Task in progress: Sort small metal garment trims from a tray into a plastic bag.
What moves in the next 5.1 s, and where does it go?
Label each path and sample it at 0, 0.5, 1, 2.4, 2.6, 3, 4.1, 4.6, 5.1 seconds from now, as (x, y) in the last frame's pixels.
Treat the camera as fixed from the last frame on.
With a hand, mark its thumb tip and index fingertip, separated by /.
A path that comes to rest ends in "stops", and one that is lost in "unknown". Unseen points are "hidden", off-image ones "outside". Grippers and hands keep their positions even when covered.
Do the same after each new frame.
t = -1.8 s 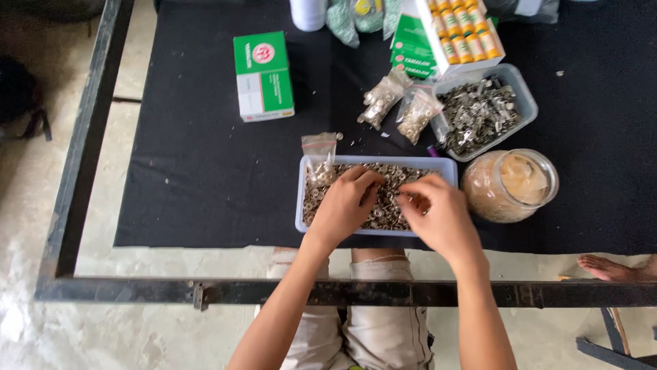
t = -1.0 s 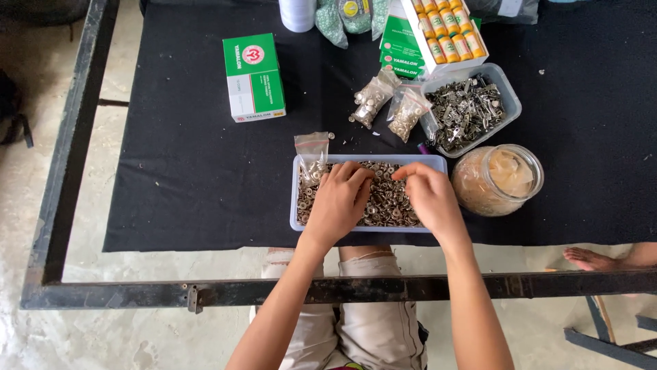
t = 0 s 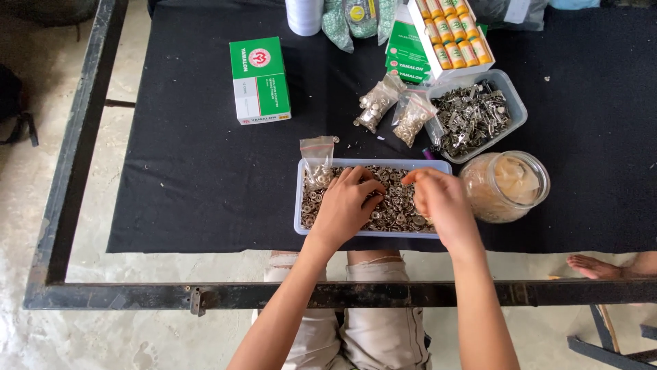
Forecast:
left hand: (379, 197)/(381, 192) (390, 193)/(398, 177) (379, 198)/(385, 180) (379, 196)/(385, 193) (376, 192)/(382, 190) (384, 209)/(390, 188) (380, 198)/(388, 189) (377, 193)/(387, 187) (386, 207)/(397, 196)
right hand: (420, 178)/(405, 182) (405, 179)/(386, 176) (436, 172)/(433, 158) (396, 201)/(392, 200) (391, 199)/(388, 196) (396, 197)/(388, 193) (390, 211)/(394, 204) (425, 197)/(426, 184) (420, 184)/(406, 186)

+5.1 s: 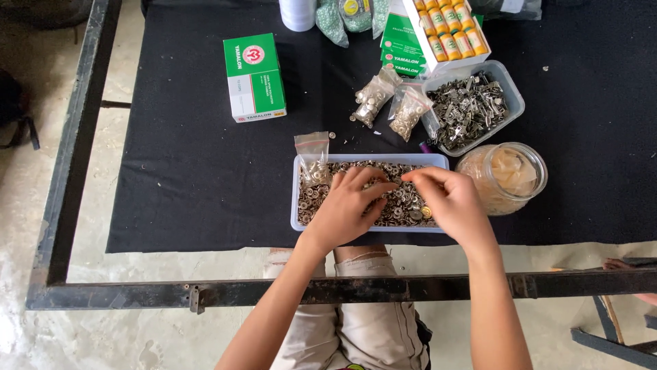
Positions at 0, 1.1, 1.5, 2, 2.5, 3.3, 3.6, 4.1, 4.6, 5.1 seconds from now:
bunch of small silver snap fasteners: hidden hidden hidden (434, 180) hidden hidden hidden hidden (431, 175) (420, 183)
left hand: (382, 201)/(393, 190) (381, 201)/(386, 192) (374, 192)/(381, 184) (378, 195)/(379, 185) (357, 216)/(337, 210) (368, 190)/(376, 178) (363, 187)/(376, 173) (362, 194)/(372, 169) (366, 198)/(374, 179) (374, 196)/(380, 184)
right hand: (415, 178)/(401, 179) (439, 170)/(427, 163) (407, 214)/(406, 209) (434, 172)/(432, 177) (415, 188)/(396, 190) (393, 197)/(391, 183) (382, 207)/(379, 198) (378, 199)/(376, 199) (431, 175)/(435, 177) (428, 181)/(420, 175)

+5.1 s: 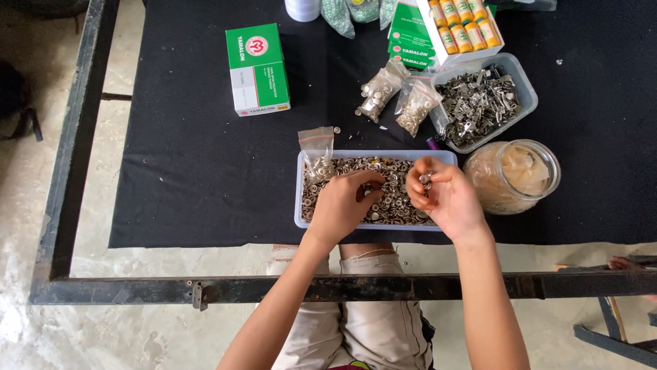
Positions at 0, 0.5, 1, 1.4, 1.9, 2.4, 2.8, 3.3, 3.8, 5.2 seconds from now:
bunch of small silver snap fasteners: (425, 180) (431, 176) (437, 173) (441, 170) (437, 171) (432, 173) (429, 174) hidden hidden hidden
left hand: (377, 192)/(384, 180) (374, 182)/(380, 178) (377, 184)/(383, 181) (395, 192)/(396, 176) (382, 179)/(388, 172) (387, 184)/(391, 178) (378, 182)/(380, 173) (373, 180)/(380, 177) (375, 180)/(380, 175) (382, 182)/(382, 179)
right hand: (433, 178)/(425, 171) (391, 186)/(390, 184) (381, 189)/(382, 187) (452, 157)/(440, 166) (416, 174)/(400, 169) (398, 172)/(394, 198) (427, 161)/(421, 172) (425, 182)/(401, 180) (395, 182)/(395, 181) (392, 165)/(386, 196)

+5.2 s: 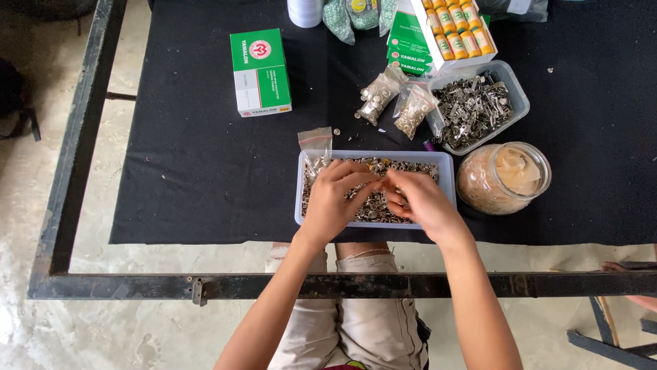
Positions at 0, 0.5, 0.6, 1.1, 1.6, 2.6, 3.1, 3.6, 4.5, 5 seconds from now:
bunch of small silver snap fasteners: hidden hidden hidden hidden (418, 170) (398, 190) (395, 191) (399, 191) (401, 195) (401, 196)
left hand: (378, 183)/(378, 180) (347, 186)/(349, 183) (343, 204)/(340, 199) (354, 208)/(348, 183) (359, 188)/(361, 182) (354, 192)/(351, 151) (363, 197)/(365, 179) (364, 191)/(366, 178) stops
right hand: (387, 167)/(381, 197) (407, 162)/(400, 161) (409, 164)/(399, 164) (375, 188)/(370, 179) (419, 163)/(408, 169) (370, 190)/(365, 185) (368, 189)/(362, 184) (370, 195)/(368, 182) stops

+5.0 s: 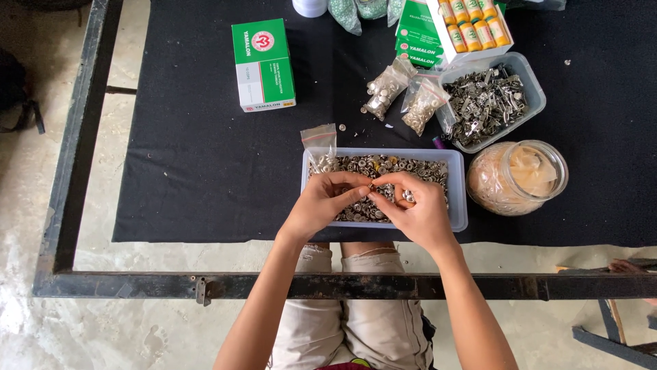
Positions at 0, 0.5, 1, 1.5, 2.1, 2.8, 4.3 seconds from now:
bunch of small silver snap fasteners: (408, 195) (405, 199) (413, 187) (424, 173) hidden hidden (449, 189)
left hand: (371, 188)/(376, 178) (372, 192)/(376, 185) (370, 196)/(374, 187) (354, 184)/(371, 167) (368, 182)/(376, 176) (380, 197)/(382, 186) (379, 191)/(380, 175)
right hand: (372, 195)/(374, 183) (372, 195)/(374, 184) (393, 181)/(388, 179) (431, 169)/(415, 157) (430, 181)/(425, 193) (397, 197)/(392, 192) (435, 168)/(428, 157)

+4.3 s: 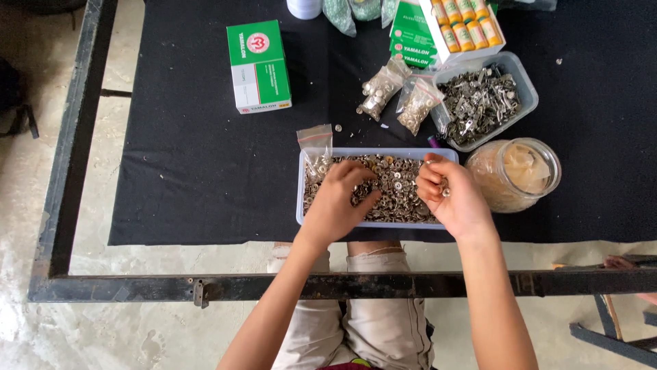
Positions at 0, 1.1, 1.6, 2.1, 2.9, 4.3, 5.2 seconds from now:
left hand: (375, 193)/(376, 177) (375, 190)/(375, 166) (375, 196)/(381, 177) (379, 195)/(381, 168) (371, 184)/(378, 170) (370, 179)/(371, 160) (370, 176)/(372, 160)
right hand: (430, 168)/(424, 158) (402, 179)/(401, 176) (394, 184)/(391, 183) (397, 182)/(394, 169) (390, 172)/(386, 164) (391, 176)/(385, 174) (421, 159)/(412, 157)

